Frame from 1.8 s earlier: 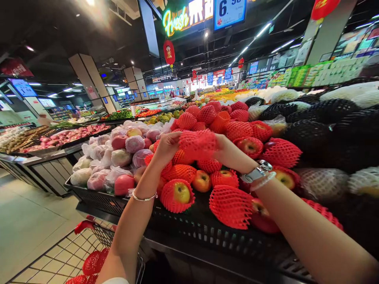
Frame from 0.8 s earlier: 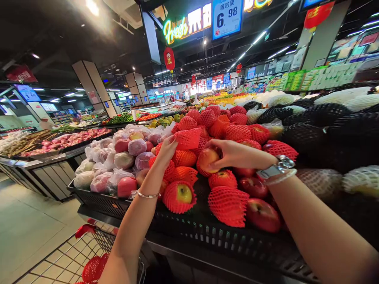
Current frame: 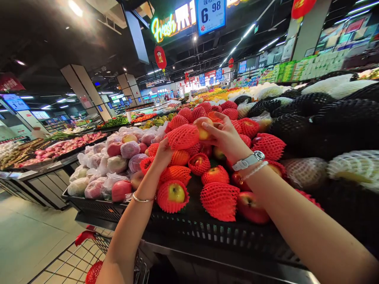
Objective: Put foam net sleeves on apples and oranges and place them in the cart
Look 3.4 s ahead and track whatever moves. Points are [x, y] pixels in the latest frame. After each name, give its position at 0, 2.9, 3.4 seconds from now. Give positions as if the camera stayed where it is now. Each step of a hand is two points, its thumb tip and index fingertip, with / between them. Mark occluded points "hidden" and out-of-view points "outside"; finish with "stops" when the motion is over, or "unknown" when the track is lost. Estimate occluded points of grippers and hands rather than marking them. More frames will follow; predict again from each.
red foam net sleeve: [183, 137] hidden [166, 141]
red-yellow apple: [204, 129] hidden [166, 141]
right hand: [202, 123]/[212, 114] [178, 157]/[175, 155] [201, 125]/[195, 115]

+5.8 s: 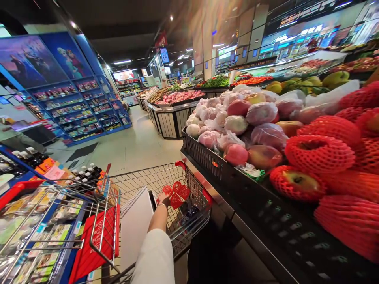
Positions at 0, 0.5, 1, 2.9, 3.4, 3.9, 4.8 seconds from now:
red foam net sleeve: hidden hidden [361, 135] outside stops

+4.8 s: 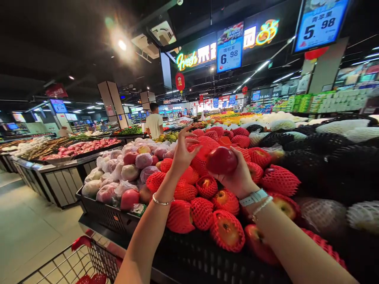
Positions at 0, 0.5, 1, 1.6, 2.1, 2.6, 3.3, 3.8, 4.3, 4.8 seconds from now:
dark red apple: [222, 161] [215, 166] [214, 166] [226, 164] [227, 159] [236, 153] [227, 150] [211, 153] [205, 150] [203, 153]
red foam net sleeve: [203, 150] [198, 159] [201, 155] [204, 161] [205, 159] [211, 157] [213, 155] [208, 153] [206, 150] [206, 154]
left hand: [201, 146]/[193, 130] [201, 147]/[192, 148] [193, 150]/[190, 146] [209, 163]/[208, 159] [208, 155]/[209, 151] [204, 162]/[205, 163] [205, 167]/[207, 163] [210, 163]/[205, 147] [209, 160]/[202, 145] [209, 152]/[204, 149]
right hand: [228, 148]/[220, 150] [220, 154]/[212, 154] [219, 154]/[215, 156] [227, 149]/[219, 155] [233, 147]/[225, 149] [247, 149]/[238, 147] [231, 143]/[226, 144] [221, 147]/[221, 150] [216, 155]/[218, 159] [211, 160]/[219, 159]

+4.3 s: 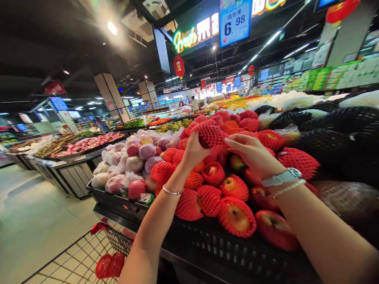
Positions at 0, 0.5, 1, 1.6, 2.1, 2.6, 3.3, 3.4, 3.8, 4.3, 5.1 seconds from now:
dark red apple: [209, 136] [206, 139] [215, 135] [224, 138] [218, 135] [231, 148] [228, 150] [229, 148] [223, 151] [218, 146] [224, 151]
red foam net sleeve: [210, 136] [210, 140] [215, 134] [222, 138] [218, 135] [228, 148] [226, 150] [226, 148] [221, 151] [218, 146] [224, 151]
left hand: [213, 146]/[206, 131] [214, 137]/[207, 135] [225, 149]/[210, 134] [189, 124]/[197, 119] [222, 151]/[214, 125] [225, 157]/[231, 133] [227, 162]/[225, 134] [227, 162]/[223, 135] [228, 165]/[222, 138] [220, 158]/[214, 135] [204, 141]/[198, 128]
right hand: [222, 139]/[224, 144] [217, 145]/[225, 145] [224, 133]/[215, 136] [220, 137]/[222, 131] [221, 140]/[220, 126] [233, 131]/[228, 134] [236, 133]/[225, 135] [246, 129]/[227, 129] [233, 135]/[215, 135] [213, 145]/[213, 127] [216, 159]/[221, 143]

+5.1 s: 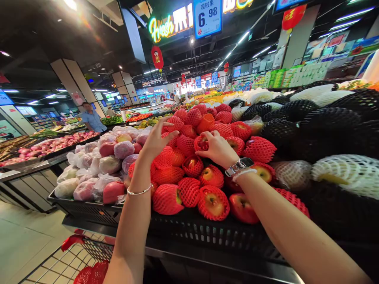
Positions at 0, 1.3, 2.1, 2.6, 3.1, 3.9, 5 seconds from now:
dark red apple: [202, 144] [183, 147] [183, 147] [183, 147] [183, 147] hidden hidden
red foam net sleeve: [202, 144] [183, 147] [183, 147] [183, 147] [183, 147] hidden hidden
red foam net sleeve: [164, 158] [158, 137] [157, 131] [159, 130] [164, 133] [197, 121] [170, 127]
left hand: [181, 135]/[175, 122] [149, 130]/[152, 131] [152, 122]/[153, 120] [152, 123]/[153, 122] [159, 127]/[157, 126] [185, 152]/[192, 158] [167, 127]/[165, 136]
right hand: [195, 152]/[199, 137] [154, 169]/[156, 147] [212, 148]/[209, 149] [194, 148]/[184, 140] [196, 138]/[193, 134] [205, 119]/[207, 112] [197, 154]/[187, 146]

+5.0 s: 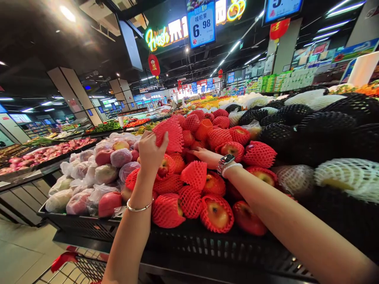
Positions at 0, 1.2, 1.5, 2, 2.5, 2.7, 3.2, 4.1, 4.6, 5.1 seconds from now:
red foam net sleeve: [169, 135] [183, 132] [199, 142] [199, 144] [194, 144] [191, 143] [194, 141] [192, 138] [186, 132] [197, 152]
dark red apple: hidden [207, 123] [216, 139] [207, 143] [196, 144] [192, 143] [193, 142] [192, 138] [186, 132] [197, 152]
red foam net sleeve: [194, 174] [194, 174] [194, 174] [194, 174] [194, 174] [194, 174] [194, 174] [194, 174] [194, 174] [223, 118]
left hand: [166, 134]/[164, 143] [170, 140]/[175, 135] [183, 152]/[192, 155] [185, 153]/[193, 147] [190, 157]/[188, 137] [193, 156]/[187, 135] [193, 154]/[187, 134] [196, 150]/[187, 132] [193, 145]/[181, 123] [191, 161]/[198, 141]
right hand: [197, 160]/[187, 152] [215, 116]/[211, 114] [216, 131]/[213, 130] [212, 131]/[210, 135] [208, 123]/[195, 133] [199, 130]/[196, 131] [208, 122]/[200, 133] [190, 143]/[195, 119] [191, 144]/[193, 146] [226, 120]/[222, 119]

